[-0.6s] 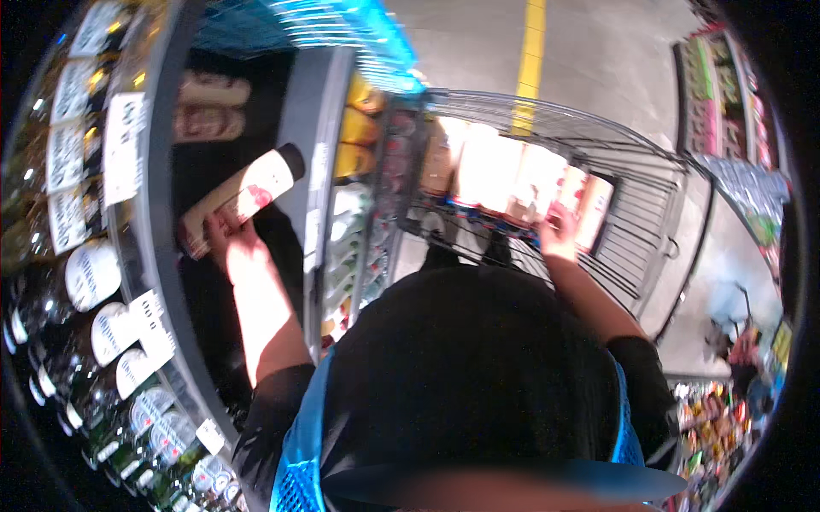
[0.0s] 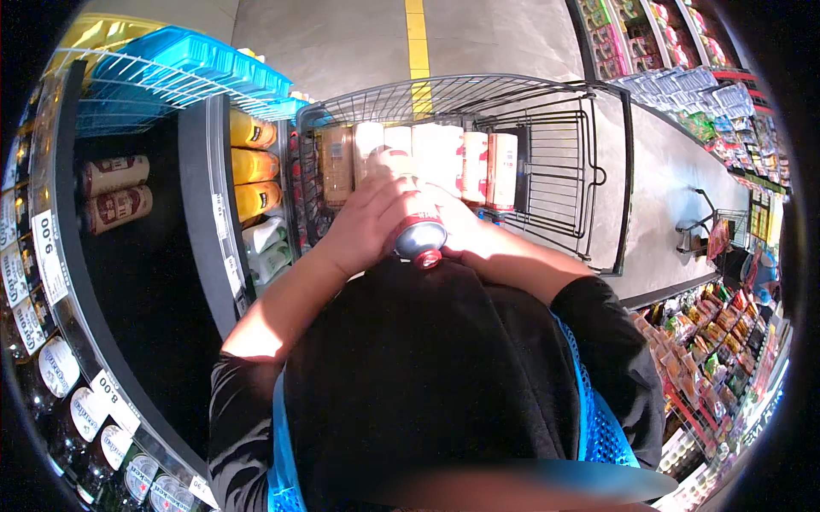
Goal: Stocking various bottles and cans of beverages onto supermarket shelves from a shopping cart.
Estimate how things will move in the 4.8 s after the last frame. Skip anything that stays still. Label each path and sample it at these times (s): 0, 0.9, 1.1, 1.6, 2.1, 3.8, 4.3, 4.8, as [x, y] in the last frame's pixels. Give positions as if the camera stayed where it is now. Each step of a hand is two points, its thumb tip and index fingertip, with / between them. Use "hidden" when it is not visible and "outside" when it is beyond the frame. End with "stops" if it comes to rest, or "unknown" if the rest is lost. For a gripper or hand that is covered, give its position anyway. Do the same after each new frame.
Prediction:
beige bottle with red label: [406, 207] [530, 165] [531, 165] [527, 165] [527, 174] stops
beige bottle with red label: [118, 207] [118, 207] [118, 207] [118, 207] [124, 205] [475, 157] [470, 161] [470, 166]
left hand: [398, 234]/[414, 197] [244, 274]/[208, 248] [246, 275]/[211, 249] [160, 237]/[129, 243] [115, 189]/[101, 194] [173, 218]/[149, 216] [106, 168]/[95, 183] [101, 176]/[91, 184]
right hand: [423, 185]/[395, 188] [515, 185]/[548, 168] [516, 185]/[549, 168] [518, 191]/[537, 171] [524, 212]/[542, 186] [461, 184]/[491, 158] [465, 189]/[498, 164] [492, 210]/[518, 185]

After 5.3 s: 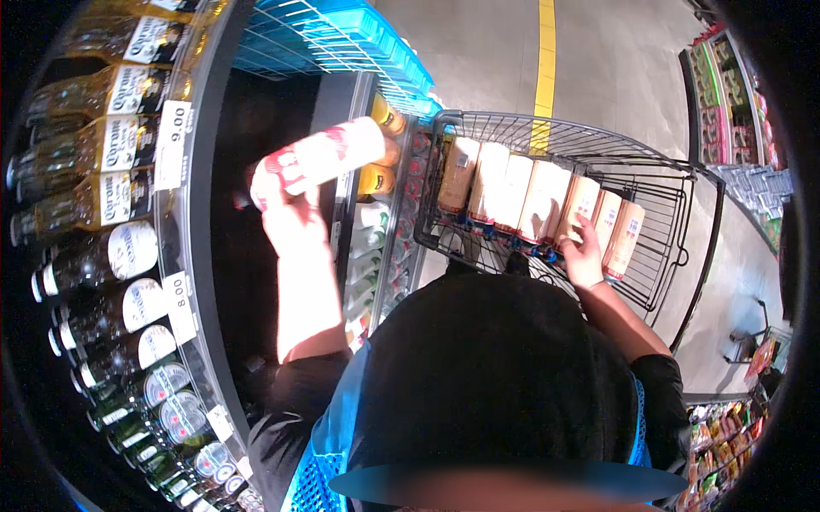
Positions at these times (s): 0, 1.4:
beige bottle with red label: [318, 159] [604, 217]
left hand: [272, 177]/[277, 166] [389, 337]/[374, 310]
right hand: [564, 240]/[571, 220] [588, 227]/[627, 203]

